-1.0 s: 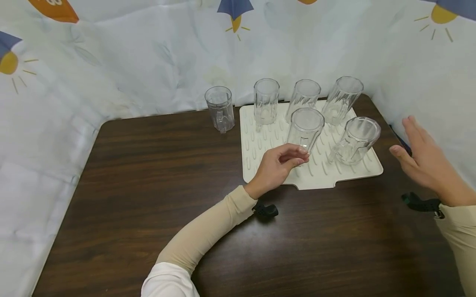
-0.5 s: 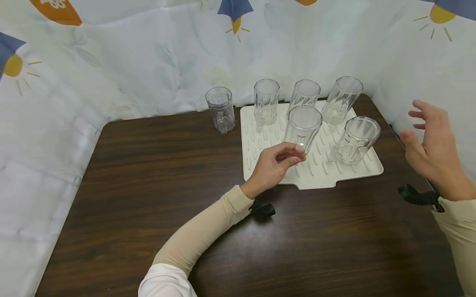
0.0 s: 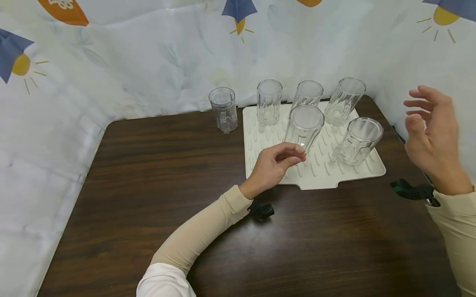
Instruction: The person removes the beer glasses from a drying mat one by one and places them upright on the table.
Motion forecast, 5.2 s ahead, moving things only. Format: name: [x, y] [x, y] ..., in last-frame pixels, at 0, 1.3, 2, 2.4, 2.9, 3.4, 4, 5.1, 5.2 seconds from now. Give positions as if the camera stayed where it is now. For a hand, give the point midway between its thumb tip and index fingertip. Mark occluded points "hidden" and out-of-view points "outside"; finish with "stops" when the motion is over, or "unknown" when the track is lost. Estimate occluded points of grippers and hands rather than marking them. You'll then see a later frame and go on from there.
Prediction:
clear beer mug: [303, 130] [299, 130] [298, 126] [295, 126] [292, 126] [289, 125] [284, 125] [274, 130] [273, 130]
left hand: [297, 157] [291, 159] [282, 158] [277, 157] [272, 153] [270, 152] [261, 155] stops
right hand: [412, 98] [351, 110] [324, 115] [316, 117] [313, 118] [313, 121] [306, 126] [293, 134] [293, 134]

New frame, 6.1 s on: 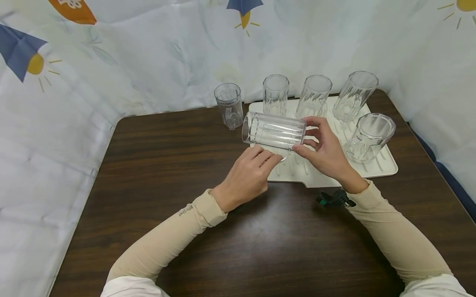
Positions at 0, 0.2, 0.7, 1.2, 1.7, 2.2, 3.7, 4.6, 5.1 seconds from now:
clear beer mug: [274, 131] [274, 131] [277, 126] [284, 119] [286, 113] [281, 114] [269, 121] [268, 116] [265, 111]
left hand: [266, 160] [268, 159] [263, 152] [238, 139] [237, 140] [237, 142] [245, 145] [242, 143] [239, 140]
right hand: [294, 133] [293, 133] [296, 129] [302, 122] [304, 118] [298, 120] [287, 126] [298, 113] [313, 104]

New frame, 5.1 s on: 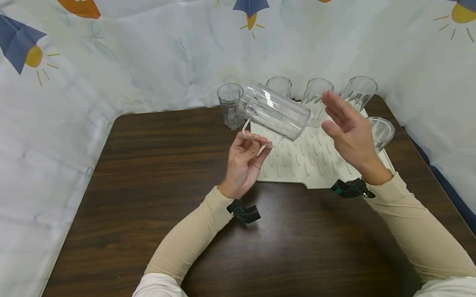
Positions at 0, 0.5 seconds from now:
right hand: [319, 105] [352, 101]

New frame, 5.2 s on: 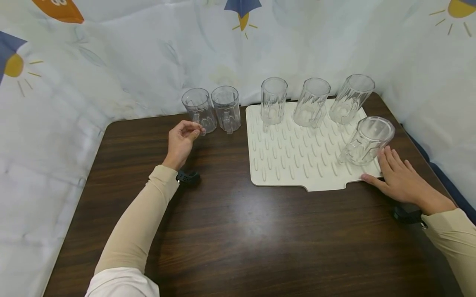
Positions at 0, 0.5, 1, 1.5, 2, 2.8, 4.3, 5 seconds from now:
left hand: [192, 127] [183, 123] [177, 111] [203, 107] [245, 113] [299, 135] [343, 151] [349, 160]

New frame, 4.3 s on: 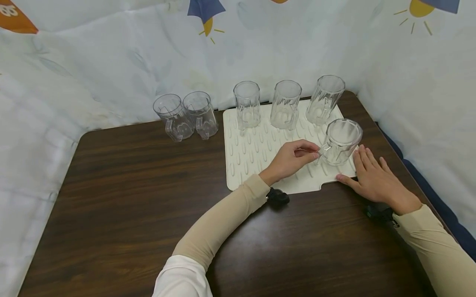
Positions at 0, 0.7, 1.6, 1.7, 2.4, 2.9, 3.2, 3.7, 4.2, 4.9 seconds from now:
clear beer mug: [340, 143] [342, 145] [338, 142] [336, 142] [320, 142] [307, 144] [299, 144] [290, 143] [280, 140] [271, 137]
left hand: [314, 153] [321, 162] [314, 161] [313, 161] [297, 162] [285, 161] [278, 160] [267, 158] [259, 156] [254, 156]

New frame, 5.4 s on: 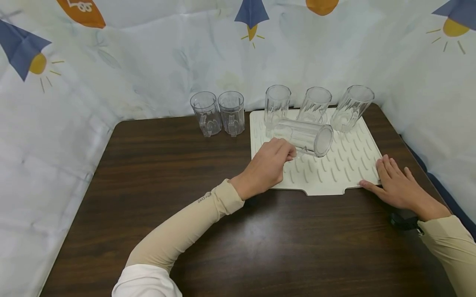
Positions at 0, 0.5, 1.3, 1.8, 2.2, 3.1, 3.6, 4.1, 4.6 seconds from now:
clear beer mug: [302, 137] [299, 137] [293, 142] [292, 144] [292, 148] [291, 148] [292, 149] [295, 145] [300, 137]
left hand: [278, 155] [281, 158] [284, 166] [284, 171] [286, 175] [287, 176] [288, 177] [293, 174] [271, 154]
right hand: [367, 171] [369, 164] [359, 141] [339, 139] [319, 146] [308, 152] [308, 153] [311, 148] [317, 141]

